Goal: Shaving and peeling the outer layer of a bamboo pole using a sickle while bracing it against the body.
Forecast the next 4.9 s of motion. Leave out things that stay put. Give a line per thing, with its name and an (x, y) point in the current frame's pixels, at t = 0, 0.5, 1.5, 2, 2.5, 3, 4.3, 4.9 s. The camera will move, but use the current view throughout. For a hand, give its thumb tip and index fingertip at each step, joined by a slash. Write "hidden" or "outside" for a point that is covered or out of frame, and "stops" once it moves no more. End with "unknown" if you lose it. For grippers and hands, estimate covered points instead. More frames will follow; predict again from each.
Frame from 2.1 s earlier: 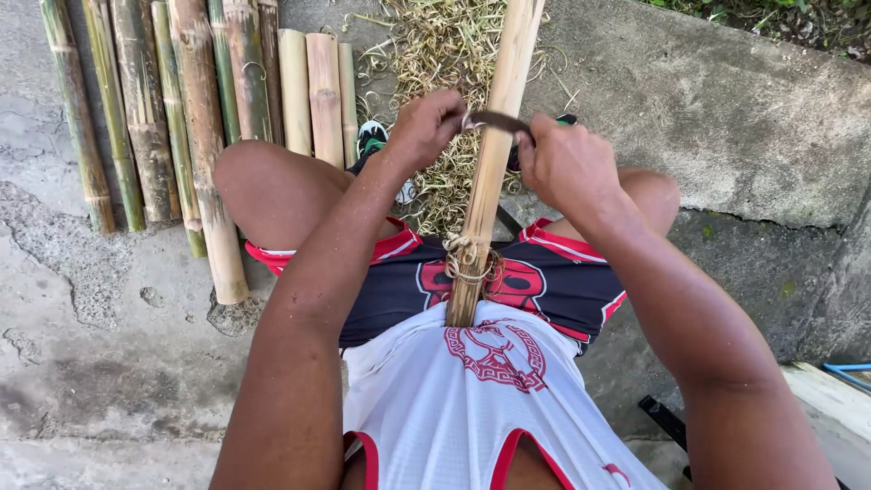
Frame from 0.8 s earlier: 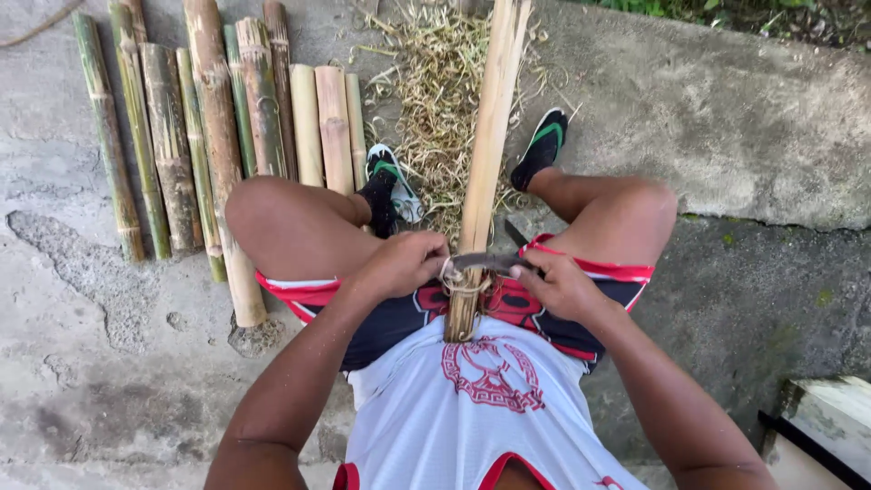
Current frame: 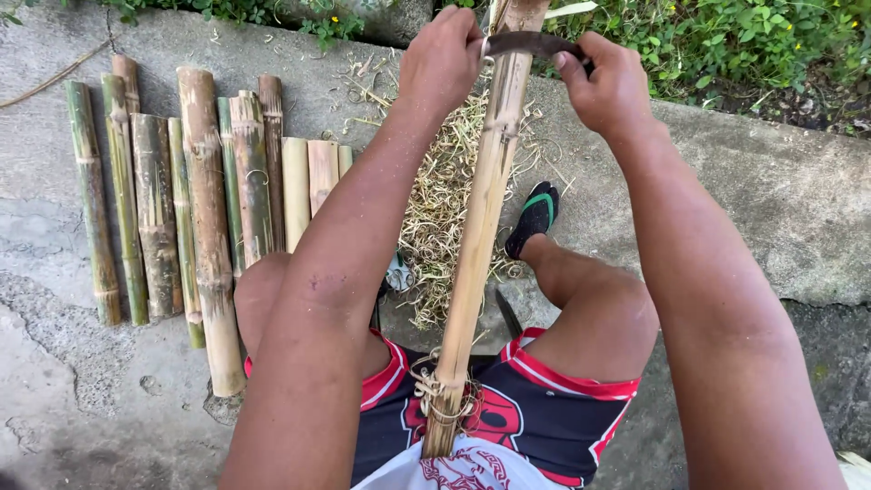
curved metal sickle: (533, 44) (526, 91) (527, 82) (526, 53) (493, 138) (516, 40) (499, 210) (513, 176)
left hand: (478, 46)/(469, 42) (464, 90)/(458, 92) (467, 77)/(460, 86) (468, 65)/(463, 72) (443, 150)/(440, 160) (461, 49)/(455, 52) (444, 191)/(439, 195) (470, 149)/(466, 152)
right hand: (557, 58)/(576, 74) (547, 106)/(560, 122) (551, 97)/(566, 113) (544, 69)/(565, 82) (519, 145)/(536, 152) (535, 57)/(559, 70) (515, 213)/(522, 224) (516, 191)/(511, 202)

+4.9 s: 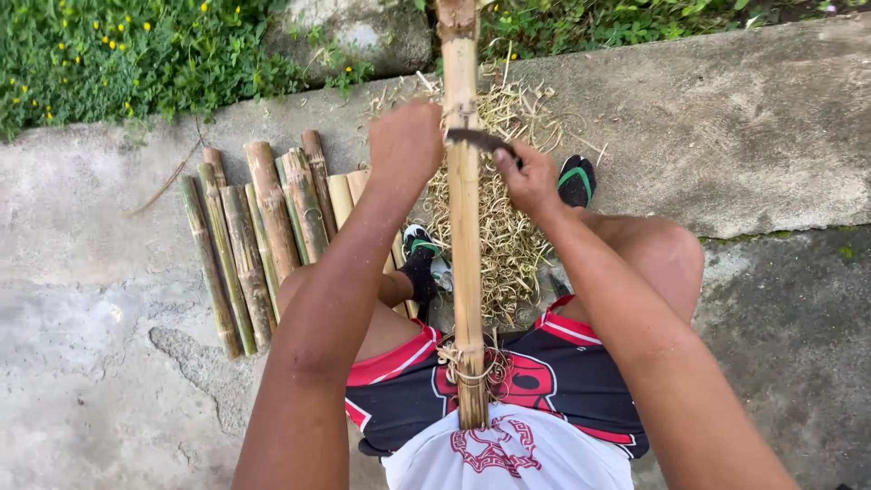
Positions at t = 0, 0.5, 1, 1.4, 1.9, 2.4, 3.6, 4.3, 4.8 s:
curved metal sickle: (485, 140) (501, 223) (519, 206) (502, 217) (501, 217) (499, 217) (498, 190) (556, 168) (504, 203)
left hand: (429, 126)/(429, 130) (455, 200)/(450, 200) (477, 178)/(447, 160) (461, 152)/(460, 156) (471, 158)/(473, 161) (466, 157)/(470, 156) (468, 137)/(464, 165) (479, 122)/(464, 108) (433, 128)/(425, 131)
right hand: (495, 154)/(502, 168) (511, 255)/(509, 249) (534, 237)/(551, 231) (526, 242)/(540, 241) (527, 242)/(540, 241) (527, 242)/(537, 235) (531, 214)/(537, 200) (560, 203)/(572, 190) (534, 226)/(537, 210)

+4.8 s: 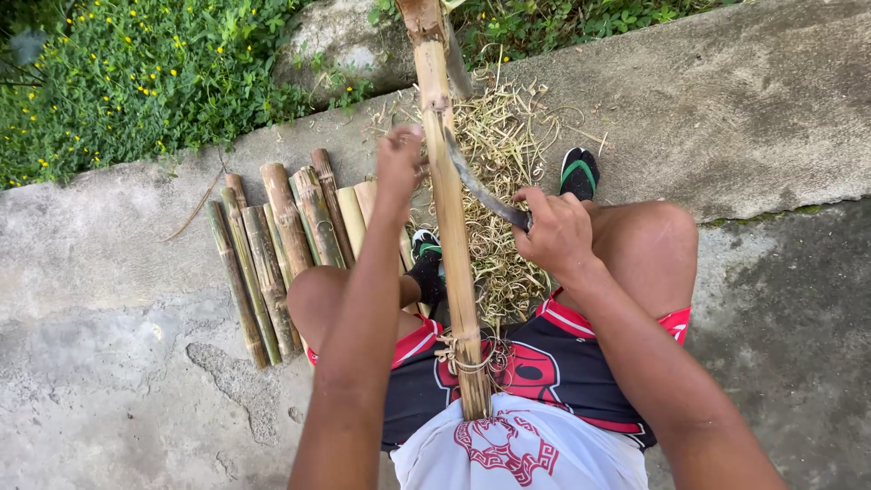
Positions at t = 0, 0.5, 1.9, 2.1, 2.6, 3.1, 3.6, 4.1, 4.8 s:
left hand: (413, 129)/(410, 133) (442, 148)/(452, 152) (444, 150)/(453, 157) (446, 147)/(454, 156) (447, 145)/(456, 157) (446, 145)/(456, 155) (443, 145)/(454, 152) (444, 144)/(454, 156) (445, 139)/(453, 161)

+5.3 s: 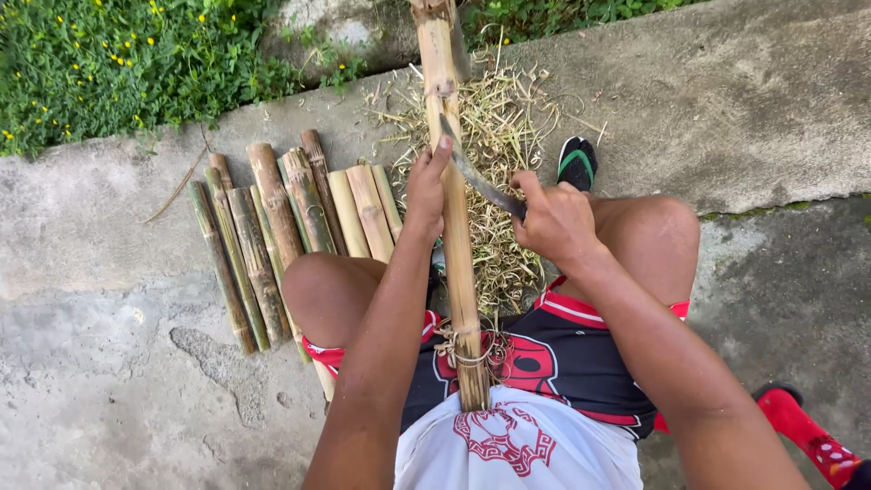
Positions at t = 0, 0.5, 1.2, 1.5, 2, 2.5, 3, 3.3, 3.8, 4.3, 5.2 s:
curved metal sickle: (483, 186) (486, 185) (484, 185) (485, 175) (480, 182) (531, 159) (579, 140) (555, 139) (505, 166) (483, 199) (481, 197)
left hand: (444, 139)/(455, 149) (449, 138)/(456, 151) (445, 136)/(453, 149) (448, 129)/(454, 152) (443, 128)/(451, 152) (450, 130)/(420, 109) (388, 58)/(385, 73) (465, 110)/(448, 100) (397, 147)/(390, 145) (444, 136)/(445, 126) (442, 138)/(444, 132)
right hand: (521, 213)/(518, 185) (524, 212)/(523, 185) (519, 206)/(518, 183) (522, 200)/(519, 177) (507, 208)/(508, 182) (523, 173)/(546, 150) (562, 176)/(574, 175) (544, 186)/(554, 190) (514, 209)/(532, 207) (510, 222)/(525, 218) (514, 221)/(528, 216)

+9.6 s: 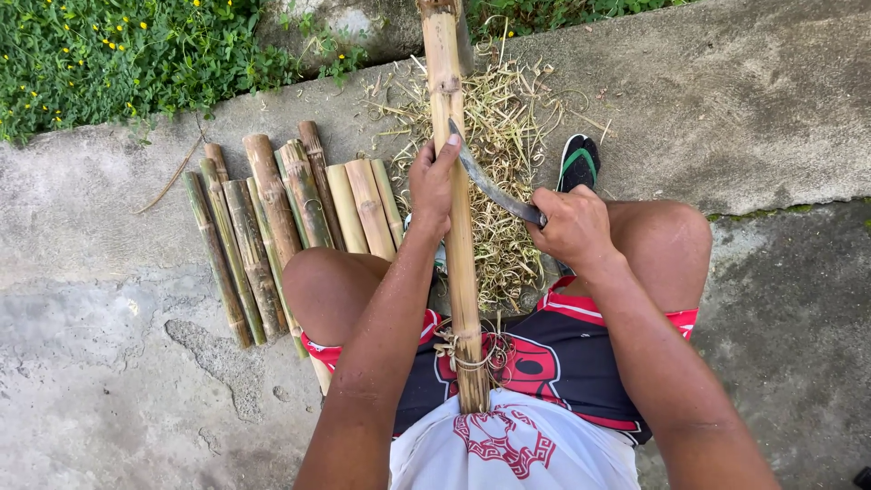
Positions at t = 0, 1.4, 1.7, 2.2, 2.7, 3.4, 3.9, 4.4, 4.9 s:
curved metal sickle: (494, 192) (489, 182) (487, 179) (487, 176) (491, 176) (494, 168) (488, 174) (487, 182) (500, 146)
left hand: (454, 138)/(458, 140) (453, 119)/(458, 141) (449, 120)/(456, 143) (451, 117)/(461, 141) (455, 133)/(459, 138) (457, 132)/(459, 142) (455, 132)/(461, 141) (453, 133)/(461, 150) (463, 125)/(466, 144)
right hand: (528, 215)/(541, 212) (518, 210)/(533, 207) (521, 204)/(537, 202) (525, 203)/(536, 198) (525, 203)/(540, 202) (534, 195)/(549, 188) (529, 200)/(539, 195) (530, 203)/(533, 202) (545, 164)/(551, 167)

